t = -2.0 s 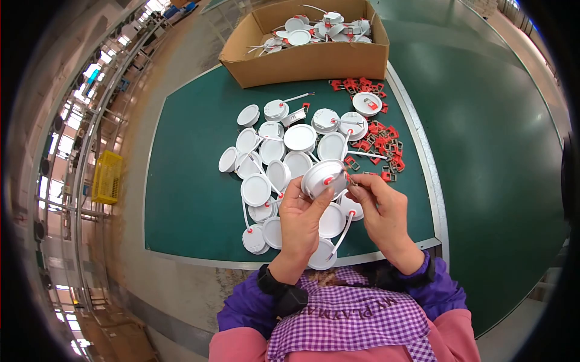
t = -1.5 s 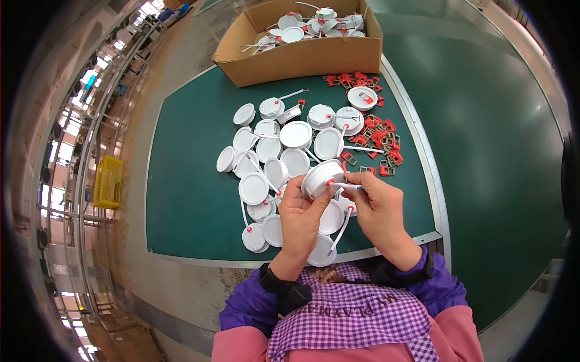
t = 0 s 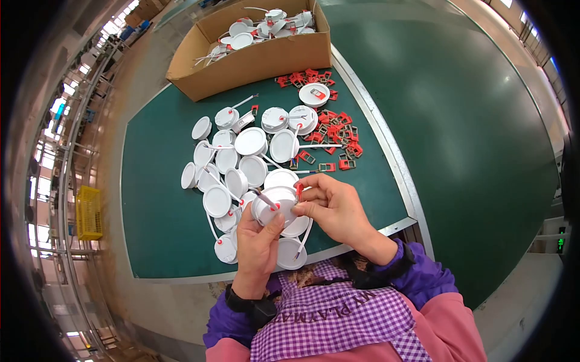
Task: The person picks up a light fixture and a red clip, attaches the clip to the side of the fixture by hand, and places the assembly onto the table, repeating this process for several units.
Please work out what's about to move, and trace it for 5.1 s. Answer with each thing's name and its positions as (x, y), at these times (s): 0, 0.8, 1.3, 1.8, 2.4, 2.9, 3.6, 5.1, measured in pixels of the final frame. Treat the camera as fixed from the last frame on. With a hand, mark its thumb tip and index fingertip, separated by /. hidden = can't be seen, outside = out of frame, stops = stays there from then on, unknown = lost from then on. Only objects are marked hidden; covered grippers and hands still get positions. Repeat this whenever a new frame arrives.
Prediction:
round white light fixture with cable: (275, 207) (251, 203) (286, 212) (303, 208) (310, 197) (318, 206) (211, 15) hidden
round white light fixture with cable: (296, 226) (296, 226) (296, 226) (296, 226) (296, 226) (296, 226) (296, 226) (314, 200)
round white light fixture with cable: (306, 200) (306, 200) (306, 200) (306, 200) (306, 200) (306, 200) (306, 200) (332, 181)
red spring clip: (299, 192) (278, 205) hidden hidden hidden hidden hidden hidden
red spring clip: hidden (352, 156) (352, 157) (351, 160) (329, 188) (340, 194) (231, 11) hidden
left hand: (280, 217)/(270, 195) (262, 217)/(241, 191) (292, 225)/(283, 199) (309, 212)/(306, 193) (321, 205)/(313, 187) (326, 219)/(322, 199) (221, 69)/(220, 54) (298, 212)/(315, 198)
right hand: (297, 206)/(299, 185) (354, 166)/(357, 161) (350, 173)/(357, 164) (351, 167)/(355, 163) (333, 202)/(337, 195) (342, 208)/(342, 182) (361, 169)/(358, 163) (347, 169)/(350, 165)

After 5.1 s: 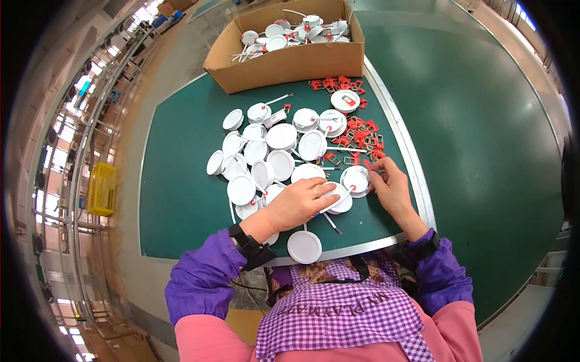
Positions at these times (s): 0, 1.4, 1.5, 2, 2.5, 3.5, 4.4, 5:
round white light fixture with cable: (337, 198) (326, 168) (328, 170) (327, 190) (319, 212) (315, 184) (316, 168) (322, 179)
round white light fixture with cable: (356, 181) (349, 162) stops
red spring clip: (368, 166) (348, 159) (348, 158) (353, 178) (340, 204) (290, 179) (293, 183) (298, 191)
red spring clip: hidden hidden hidden hidden hidden (374, 156) (339, 165) (345, 166)
left hand: (319, 208)/(338, 197) (330, 183)/(326, 158) (330, 184)/(328, 159) (328, 206)/(328, 178) (330, 218)/(331, 190) (302, 184)/(297, 172) (319, 182)/(307, 160) (323, 196)/(319, 174)
right hand: (370, 173)/(373, 170) (351, 175)/(355, 168) (351, 175)/(355, 169) (354, 194)/(358, 165) (346, 213)/(343, 190) (373, 161)/(371, 160) (344, 178)/(348, 170) (344, 182)/(348, 164)

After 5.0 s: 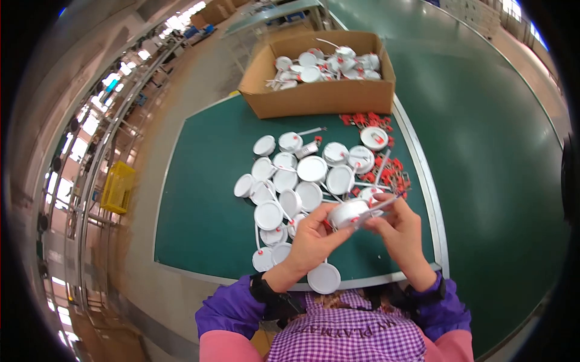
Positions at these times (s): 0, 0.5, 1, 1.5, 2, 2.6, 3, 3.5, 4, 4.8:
round white light fixture with cable: (350, 214) (352, 221) (346, 196) hidden hidden hidden hidden hidden hidden hidden
round white light fixture with cable: (324, 278) (324, 278) (324, 278) (324, 278) (332, 275) (340, 221) (349, 222) (349, 232) (349, 239) (340, 241)
red spring clip: hidden hidden hidden (408, 183) (410, 181) (376, 207) (366, 214) (368, 224) (369, 228) (347, 224)
left hand: (350, 230)/(348, 209) (356, 234)/(358, 211) (350, 197)/(349, 184) (344, 241)/(354, 214) (321, 287)/(349, 265) (349, 223)/(350, 210) (358, 226)/(353, 212) (357, 239)/(354, 224) (356, 247)/(354, 230) (346, 250)/(349, 222)
right hand: (370, 218)/(375, 202) (371, 227)/(376, 206) (387, 216)/(389, 199) (414, 188)/(413, 181) (416, 187)/(415, 186) (382, 211)/(383, 210) (369, 227)/(373, 223) (368, 239)/(374, 233) (368, 244)/(375, 235) (396, 198)/(397, 196)

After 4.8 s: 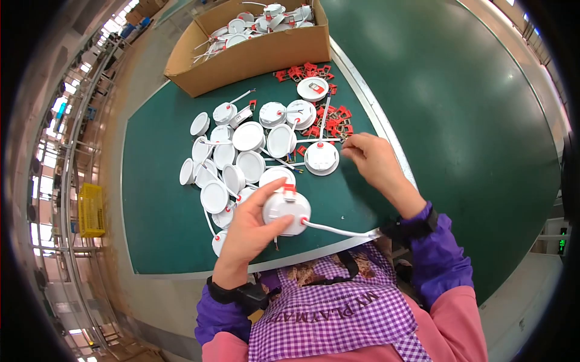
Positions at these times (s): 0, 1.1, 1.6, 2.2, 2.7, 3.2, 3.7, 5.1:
round white light fixture with cable: (286, 213) (300, 186) (301, 184) (306, 189) (306, 200) (314, 193) (317, 201) hidden
red spring clip: (289, 192) (277, 198) (284, 203) (286, 206) (281, 213) (288, 205) (294, 209) hidden
red spring clip: (345, 143) (323, 175) (324, 178) (325, 174) (329, 184) (337, 179) (338, 191) hidden
left hand: (295, 222)/(292, 188) (302, 194)/(292, 177) (308, 197)/(297, 177) (312, 202)/(304, 186) (311, 216)/(304, 191) (319, 209)/(312, 178) (321, 213)/(318, 184) unknown
right hand: (347, 151)/(348, 147) (331, 184)/(332, 174) (329, 190)/(331, 182) (330, 190)/(333, 176) (328, 200)/(329, 179) (335, 200)/(335, 176) (338, 202)/(335, 182) unknown

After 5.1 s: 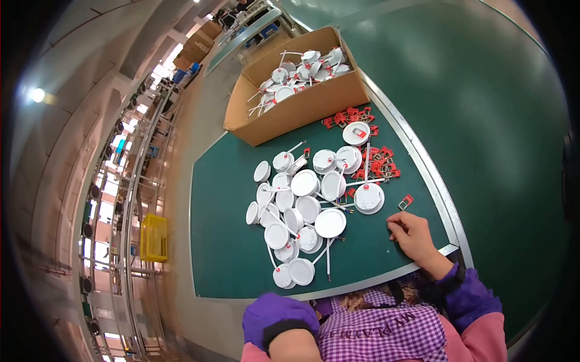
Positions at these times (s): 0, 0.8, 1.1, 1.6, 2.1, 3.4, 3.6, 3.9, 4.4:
round white light fixture with cable: (369, 198) (369, 198) (369, 198) (375, 199) (368, 215) (365, 229) (365, 235) (349, 232) (347, 238)
red spring clip: (405, 202) (405, 202) (405, 197) (398, 204) (389, 211) (382, 218) (380, 221) (365, 223) (367, 241)

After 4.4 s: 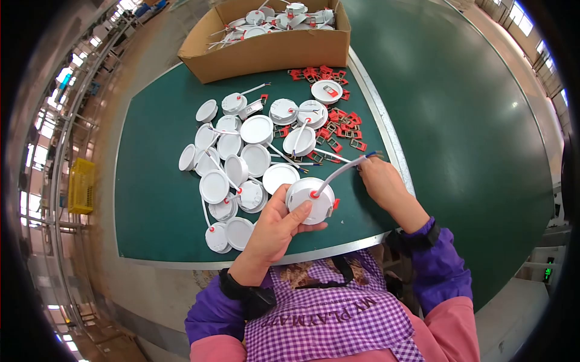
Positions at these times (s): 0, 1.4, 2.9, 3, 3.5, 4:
round white light fixture with cable: (310, 200) (334, 204) (341, 221) (345, 213) hidden hidden
round white light fixture with cable: (299, 141) (299, 141) (299, 141) (299, 141) (315, 144) (325, 147)
red spring clip: hidden (363, 182) (355, 202) (358, 193) hidden hidden
left hand: (311, 204)/(310, 187) (342, 210)/(336, 195) (351, 227)/(349, 210) (355, 210)/(352, 196) (303, 163)/(319, 142) (321, 162)/(319, 145)
right hand: (364, 172)/(364, 167) (370, 186)/(372, 182) (358, 216)/(356, 189) (368, 197)/(365, 173) (377, 158)/(377, 155) (374, 167)/(377, 162)

